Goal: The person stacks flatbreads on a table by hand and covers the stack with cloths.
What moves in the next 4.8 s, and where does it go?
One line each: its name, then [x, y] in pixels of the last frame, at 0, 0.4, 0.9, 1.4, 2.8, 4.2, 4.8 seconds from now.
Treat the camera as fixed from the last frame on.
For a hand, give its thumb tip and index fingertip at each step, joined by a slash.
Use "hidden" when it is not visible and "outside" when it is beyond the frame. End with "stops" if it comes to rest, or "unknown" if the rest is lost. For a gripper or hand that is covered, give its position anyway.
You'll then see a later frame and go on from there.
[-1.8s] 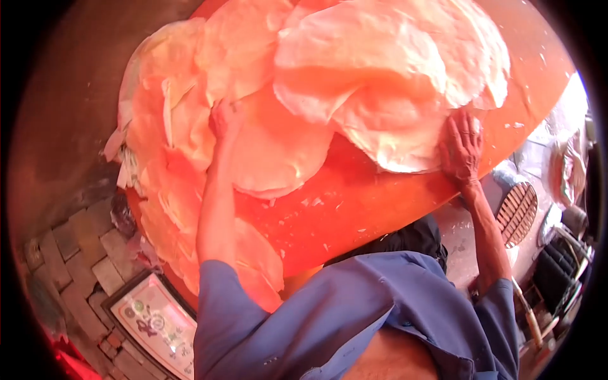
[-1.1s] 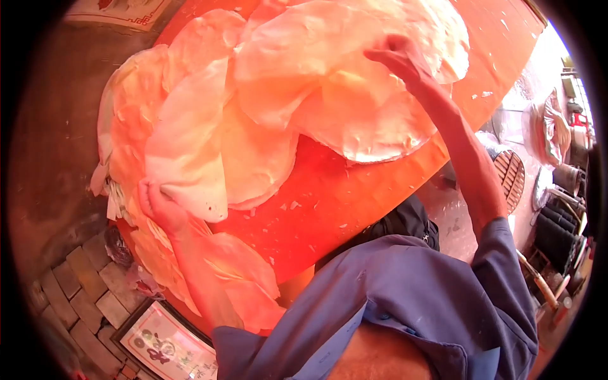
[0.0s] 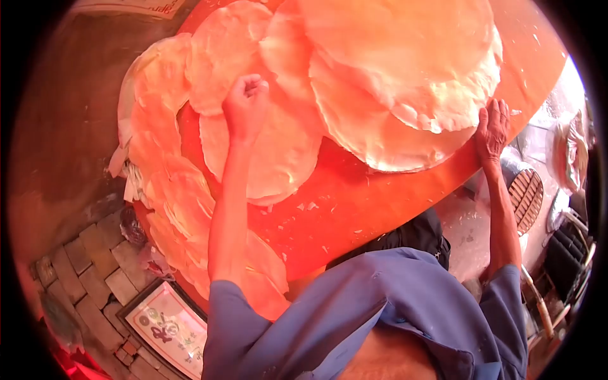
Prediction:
thin round flatbread: [228, 52] [249, 43] [204, 33] [349, 73] hidden hidden hidden
thin round flatbread: [268, 152] [268, 152] [268, 152] [268, 152] [245, 176] hidden hidden
left hand: [263, 81]/[256, 75] [263, 84]/[258, 81] [143, 38]/[144, 38] [177, 50]/[194, 43] [231, 238]/[238, 229] outside [261, 273]/[253, 274]
right hand: [485, 110]/[497, 101] [501, 123]/[512, 113] [477, 102]/[494, 95] [468, 101]/[483, 95] [262, 167]/[259, 163] [260, 220]/[260, 212] outside

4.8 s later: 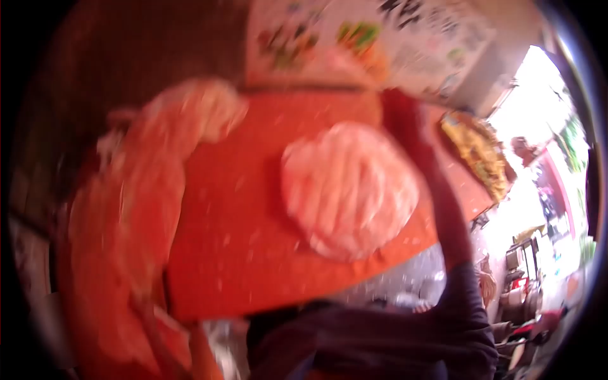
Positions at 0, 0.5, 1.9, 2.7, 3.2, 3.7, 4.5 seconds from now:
thin round flatbread: [328, 71] [337, 177] hidden hidden hidden hidden hidden
thin round flatbread: [166, 332] [166, 336] [294, 159] [347, 178] [347, 178] [347, 178] hidden
thin round flatbread: hidden hidden hidden [151, 212] [151, 212] [139, 223] [310, 156]
thin round flatbread: hidden hidden hidden [122, 251] [121, 250] [104, 244] [146, 248]
left hand: [148, 293]/[139, 288] [150, 308]/[143, 298] [271, 93]/[266, 71] [168, 282]/[159, 274] [148, 285]/[139, 272] [103, 280]/[104, 279] [128, 254]/[133, 252]
right hand: [383, 110]/[381, 107] [260, 247]/[263, 253] [360, 219]/[361, 200] [273, 288]/[271, 277] [187, 232]/[187, 221] [158, 218]/[164, 217] [344, 100]/[337, 97]

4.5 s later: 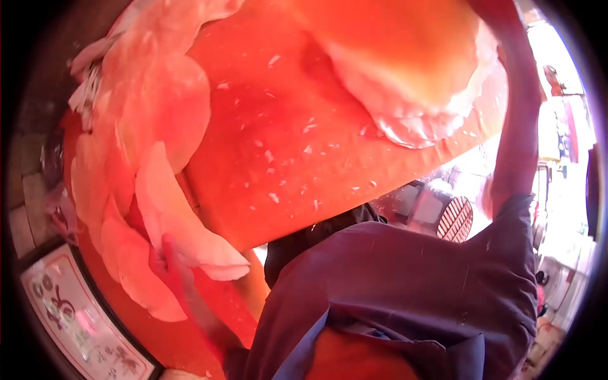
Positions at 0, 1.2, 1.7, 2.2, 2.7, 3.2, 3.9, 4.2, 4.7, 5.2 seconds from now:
thin round flatbread: [181, 218] [413, 74] [412, 15] [402, 72] [402, 72] [402, 72] hidden hidden hidden hidden
thin round flatbread: [176, 109] [176, 109] [176, 109] [176, 109] [176, 109] [168, 128] [344, 24] [428, 27] [424, 70] hidden
thin round flatbread: [141, 271] [141, 271] [141, 271] [141, 271] [159, 291] [153, 279] [179, 269] [195, 183] [310, 149] [379, 98]
thin round flatbread: hidden hidden hidden hidden hidden [126, 285] [160, 265] [230, 259] [308, 81] [252, 159]
left hand: [162, 236]/[165, 228] [401, 142]/[404, 120] [278, 190]/[282, 179] [212, 265]/[202, 262] [170, 248]/[151, 255] [145, 283]/[136, 277] [171, 273]/[155, 264] [197, 214]/[187, 187] [351, 187]/[347, 162] [232, 220]/[225, 207]
right hand: outside [441, 37]/[424, 36] [383, 42]/[383, 25] [377, 82]/[379, 64] [235, 123]/[236, 117] [210, 91]/[221, 89] outside [416, 57]/[413, 45] [369, 108]/[352, 121] [410, 70]/[395, 61]

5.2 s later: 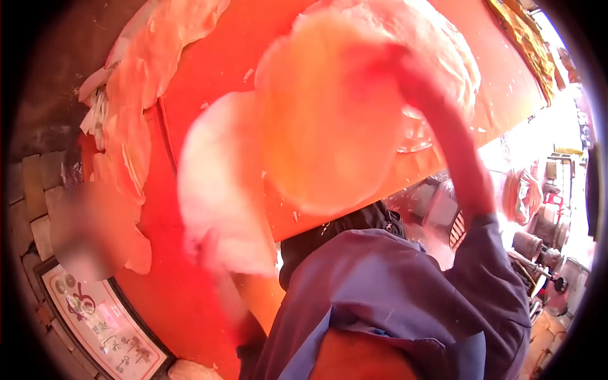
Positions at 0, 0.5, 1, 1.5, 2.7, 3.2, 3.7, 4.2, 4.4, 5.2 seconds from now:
thin round flatbread: [328, 114] outside hidden hidden hidden hidden hidden hidden hidden hidden
thin round flatbread: [223, 180] [224, 160] [361, 28] [361, 69] [361, 69] [361, 69] hidden hidden hidden hidden
thin round flatbread: hidden hidden hidden [126, 170] [166, 193] [209, 170] [378, 31] [437, 49] [437, 49] hidden
thin round flatbread: hidden hidden hidden hidden [123, 248] [135, 233] [147, 239] [200, 214] [265, 118] [406, 50]
left hand: [214, 231]/[209, 220] [199, 203]/[188, 172] [263, 10]/outside [186, 195]/[179, 192] [162, 213]/[154, 209] [139, 204]/[134, 193] [139, 231]/[133, 221] [171, 205]/[172, 180] [166, 90]/[177, 39] [344, 42]/[339, 25]
right hand: [373, 72]/[360, 64] [358, 39]/[351, 20] [327, 188]/[320, 167] [332, 191]/[329, 167] [196, 178]/[201, 176] [254, 157]/[252, 146] outside [374, 156]/[384, 129] [374, 160]/[387, 136] [371, 166]/[381, 142]

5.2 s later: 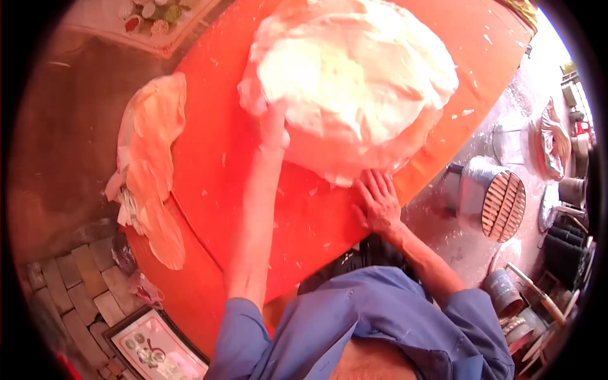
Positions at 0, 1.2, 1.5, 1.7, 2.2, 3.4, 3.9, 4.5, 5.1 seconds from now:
thin round flatbread: [347, 76] [334, 82] [334, 82] [334, 82] [334, 82] hidden hidden hidden hidden
thin round flatbread: [163, 233] [157, 252] [157, 245] [158, 242] [155, 224] [308, 88] outside [376, 43] [376, 43]
left hand: [284, 101]/[276, 83] [180, 213]/[169, 212] [176, 209]/[165, 207] [154, 211]/[146, 209] [167, 187]/[156, 189] [262, 132]/[255, 118] outside [214, 154]/[207, 150] [182, 139]/[169, 136]
right hand: [357, 203]/[360, 178] [388, 202]/[387, 179] unknown

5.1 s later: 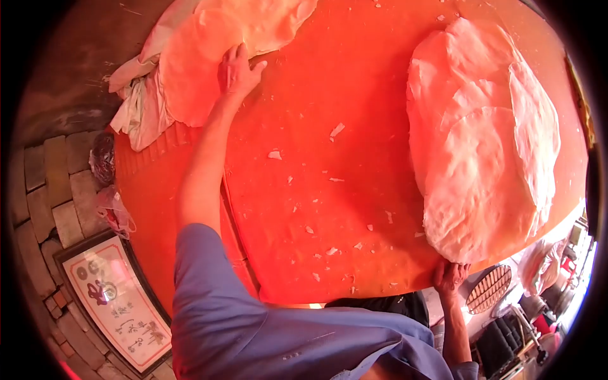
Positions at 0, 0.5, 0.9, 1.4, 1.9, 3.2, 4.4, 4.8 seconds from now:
thin round flatbread: [261, 19] [261, 6] [342, 79] [396, 237] [544, 197] [513, 143] hidden hidden
thin round flatbread: [198, 76] [199, 61] [237, 161] [306, 271] [314, 283] [458, 95] [467, 122] [467, 122]
crumpled pale cloth: [141, 95] [141, 95] [141, 95] [141, 95] [141, 95] [141, 95] [185, 68] [160, 82]
left hand: [258, 60]/[242, 47] [229, 49]/[227, 38] [260, 156]/[265, 140] [336, 294]/[340, 285] [318, 301]/[313, 288] [420, 134]/[403, 117] [269, 46]/[262, 38] [230, 24]/[226, 20]
right hand: [442, 262]/[457, 245] [439, 264]/[453, 248] [439, 260]/[448, 250] [409, 249]/[403, 226] [560, 257]/[567, 234] [520, 216]/[533, 205] [525, 251]/[538, 235] [528, 251]/[540, 236]

